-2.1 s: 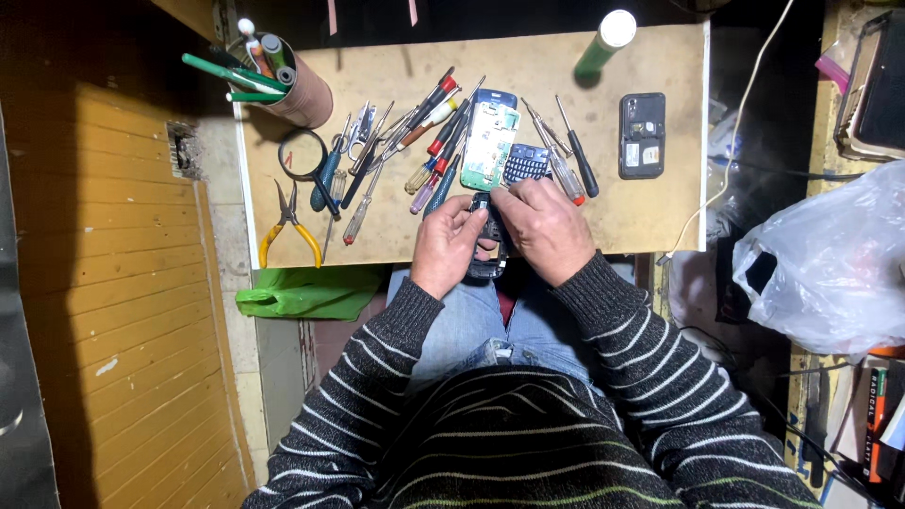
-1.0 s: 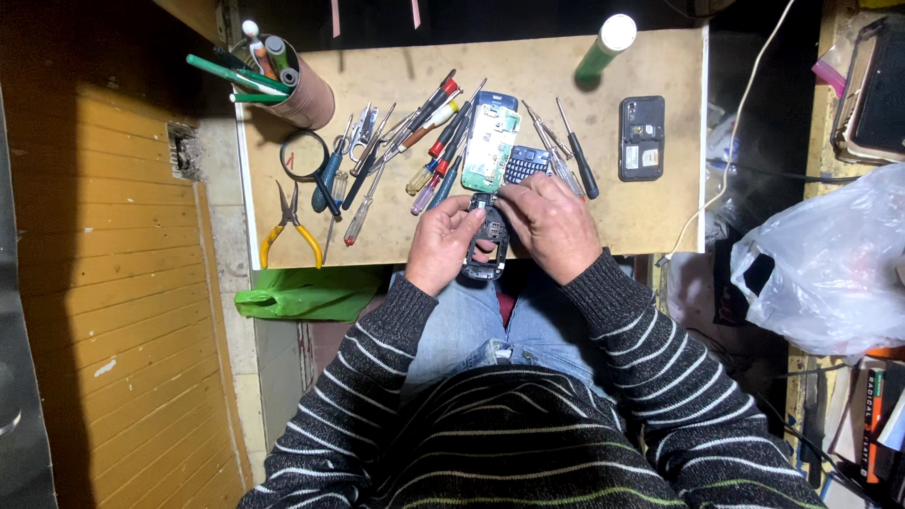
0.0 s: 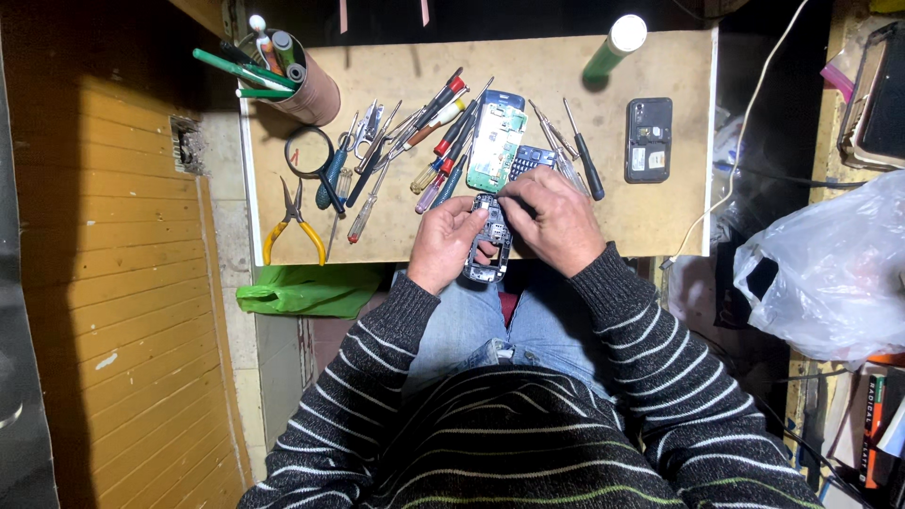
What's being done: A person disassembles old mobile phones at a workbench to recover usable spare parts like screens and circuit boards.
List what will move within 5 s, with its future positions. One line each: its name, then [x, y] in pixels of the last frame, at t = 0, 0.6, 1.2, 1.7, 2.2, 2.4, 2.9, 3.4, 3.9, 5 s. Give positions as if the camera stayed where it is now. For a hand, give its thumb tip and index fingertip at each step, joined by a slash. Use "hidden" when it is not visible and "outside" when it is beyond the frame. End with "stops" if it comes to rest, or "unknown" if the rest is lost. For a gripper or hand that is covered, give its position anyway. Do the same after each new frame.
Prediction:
black phone housing frame: [488, 240] [486, 240] [482, 215] [457, 205] [470, 231] [473, 227] [481, 224] stops
magnifying glass: [310, 153] [310, 153] [310, 153] [310, 153] [310, 153] [310, 153] [310, 153] [310, 153] [308, 154] [564, 108]
black-handled screwdriver: [584, 154] [584, 154] [584, 154] [584, 154] [584, 154] [584, 154] [584, 154] [584, 154] [571, 115] [620, 196]
clear screwdriver with red cap: [567, 168] [567, 168] [567, 168] [567, 168] [567, 168] [567, 168] [567, 168] [567, 168] [553, 120] [611, 221]
left hand: [486, 212]/[488, 205] [485, 213]/[488, 206] [475, 194]/[470, 180] [454, 187]/[451, 168] [462, 219]/[457, 197] [470, 217]/[459, 192] [479, 218]/[459, 189] [347, 187]/[313, 189] [320, 187]/[314, 199] [550, 144]/[533, 155]
right hand: [503, 199]/[502, 192] [502, 199]/[496, 190] [515, 176]/[497, 162] [528, 158]/[484, 155] [518, 177]/[508, 163] [528, 180]/[524, 173] [515, 187]/[511, 176] [540, 181]/[539, 168] [550, 167]/[539, 156] [591, 155]/[584, 146]

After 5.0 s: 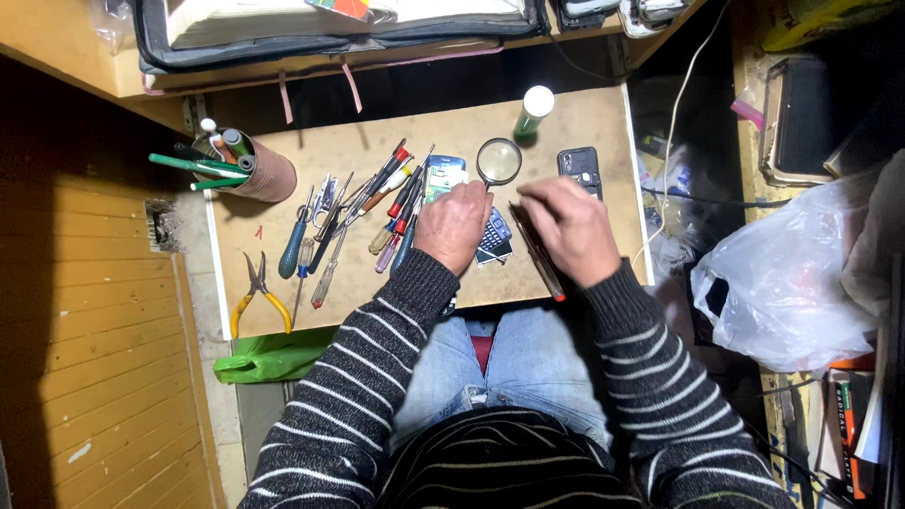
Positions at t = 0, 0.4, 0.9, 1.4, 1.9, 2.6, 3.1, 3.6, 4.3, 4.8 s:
black phone housing frame: [432, 275] [432, 275] [432, 275] [432, 275] [432, 275] [436, 281] [434, 285] [439, 293] [439, 288] [434, 286]
black-handled screwdriver: [533, 246] [512, 256] stops
clear screwdriver with red cap: [543, 264] [493, 235] stops
left hand: [490, 196]/[477, 207] [486, 200]/[472, 209] [462, 226]/[454, 236] [447, 253]/[440, 255] [408, 272]/[399, 270] [423, 276]/[419, 263] [417, 269]/[423, 257] [424, 278]/[426, 266] [427, 280]/[419, 256] [419, 276]/[411, 247]
right hand: [525, 203]/[518, 196] [505, 165]/[498, 160] [515, 165]/[505, 152] [511, 170]/[498, 168] [489, 250]/[485, 241] [456, 278]/[457, 276] [457, 282]/[454, 278] [459, 251]/[452, 249] [459, 245]/[451, 242] [457, 245]/[451, 240]

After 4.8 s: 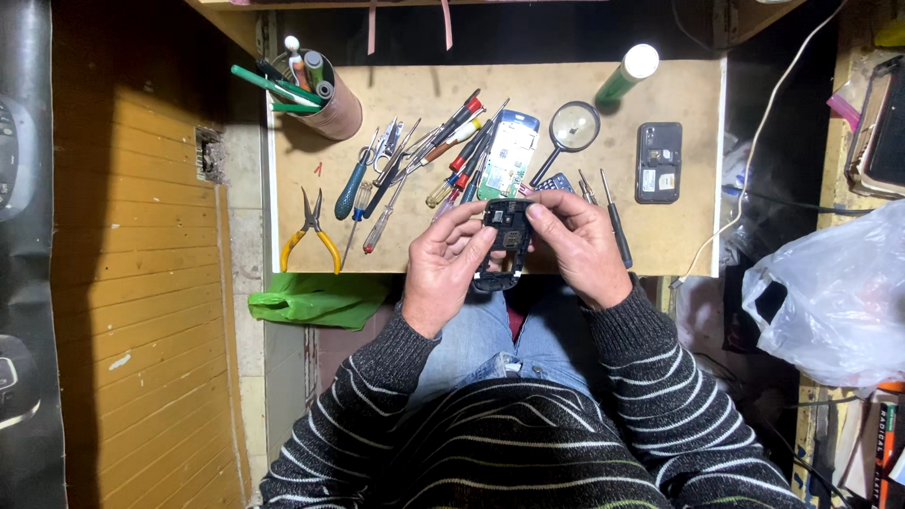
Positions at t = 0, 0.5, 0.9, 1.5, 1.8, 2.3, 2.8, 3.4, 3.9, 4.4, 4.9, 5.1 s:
black phone housing frame: [503, 245] [502, 252] [502, 254] [500, 255] [499, 233] [495, 229] [485, 245] [500, 241] [497, 239] [499, 254] [502, 262] [503, 268]
black-handled screwdriver: [617, 222] [617, 222] [617, 222] [617, 222] [617, 222] [617, 222] [617, 222] [612, 206] [622, 208] [606, 216] [592, 195] [584, 192]
left hand: [493, 231]/[486, 201] [487, 230]/[483, 211] [488, 231]/[486, 211] [485, 230]/[488, 212] [502, 238]/[499, 212] [494, 231]/[497, 213] [482, 230]/[479, 206] [508, 242]/[508, 220] [504, 247]/[506, 228] [503, 247]/[507, 228] [507, 247]/[511, 216] [512, 254]/[518, 221]
right hand: [532, 205]/[524, 200] [526, 216]/[520, 211] [526, 212]/[519, 210] [522, 216]/[516, 215] [521, 225]/[520, 211] [518, 228]/[516, 212] [588, 211]/[585, 198] [617, 221]/[622, 216] [631, 236]/[632, 210] [605, 217]/[591, 208] [599, 191]/[582, 193] [579, 185]/[570, 190]

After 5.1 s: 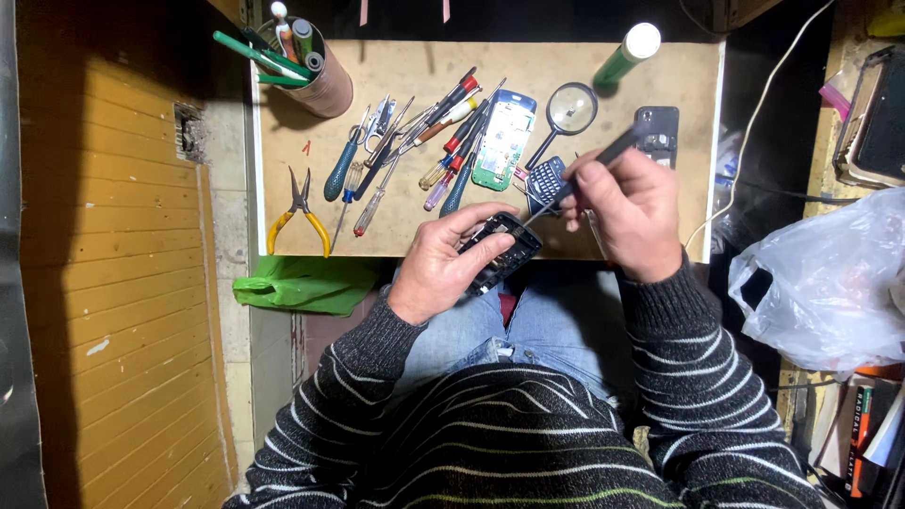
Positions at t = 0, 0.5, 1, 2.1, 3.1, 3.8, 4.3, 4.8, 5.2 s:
black phone housing frame: [501, 252] [499, 250] [494, 240] [500, 226] [503, 228] [510, 221] [508, 219] stops
black-handled screwdriver: [585, 174] [575, 171] [640, 130] [611, 166] stops
left hand: [510, 237]/[517, 204] [507, 237]/[512, 203] [502, 223]/[504, 190] [508, 202]/[504, 179] [501, 199]/[501, 179] [505, 200]/[508, 178] [499, 198]/[502, 174] stops
right hand: [580, 166]/[570, 172] [578, 158]/[558, 175] [641, 125]/[616, 133] [522, 202]/[520, 186] [523, 182]/[521, 176] [532, 204]/[529, 195] [561, 188]/[559, 176] [589, 120]/[587, 118] [594, 123]/[590, 112]

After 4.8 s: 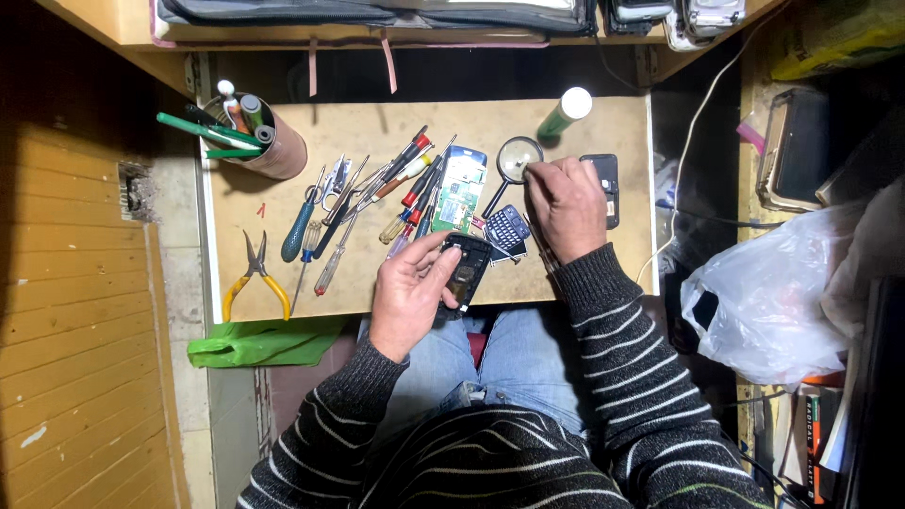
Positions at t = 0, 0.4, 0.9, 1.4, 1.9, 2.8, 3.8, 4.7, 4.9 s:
black phone housing frame: [465, 271] [466, 270] [466, 270] [464, 278] [456, 273] [441, 251] [446, 249] [460, 257] [483, 265]
left hand: [452, 254]/[453, 229] [453, 255]/[456, 231] [454, 255]/[456, 227] [449, 262]/[452, 232] [442, 258]/[445, 227] [420, 237]/[418, 212] [415, 237]/[421, 219] [439, 266]/[422, 227] [465, 277]/[442, 234]
right hand: [535, 173]/[534, 171] [541, 175]/[536, 165] [555, 190]/[542, 179] [529, 172]/[532, 150] [524, 166]/[531, 155] [484, 273]/[470, 270] [490, 267]/[477, 267] [495, 284]/[487, 269] [517, 284]/[501, 277]

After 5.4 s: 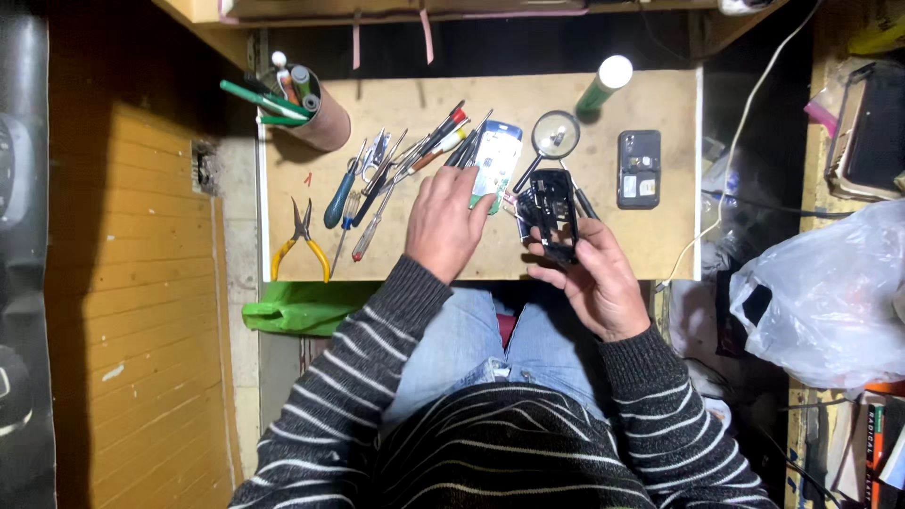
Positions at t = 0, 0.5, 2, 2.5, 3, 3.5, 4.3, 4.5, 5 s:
black phone housing frame: [553, 216] [564, 216] [506, 217] [517, 230] stops
green circuit board: [493, 170] [504, 166] [475, 163] [494, 184] [498, 186] [503, 189] [497, 197] [498, 196] [496, 185]
left hand: [494, 200]/[476, 171] [511, 196]/[477, 172] [463, 172]/[458, 158] [487, 198]/[485, 181] [491, 198]/[491, 181] [492, 200]/[492, 182] [488, 205]/[490, 189] [487, 204]/[489, 187] [485, 196]/[480, 176]
right hand: [584, 245]/[571, 229] [590, 246]/[580, 226] [505, 242]/[518, 220] [513, 175]/[511, 161] [516, 172]/[517, 165] [523, 173]/[523, 168] [526, 173]/[522, 163] [527, 175]/[525, 165] [531, 181]/[519, 179]

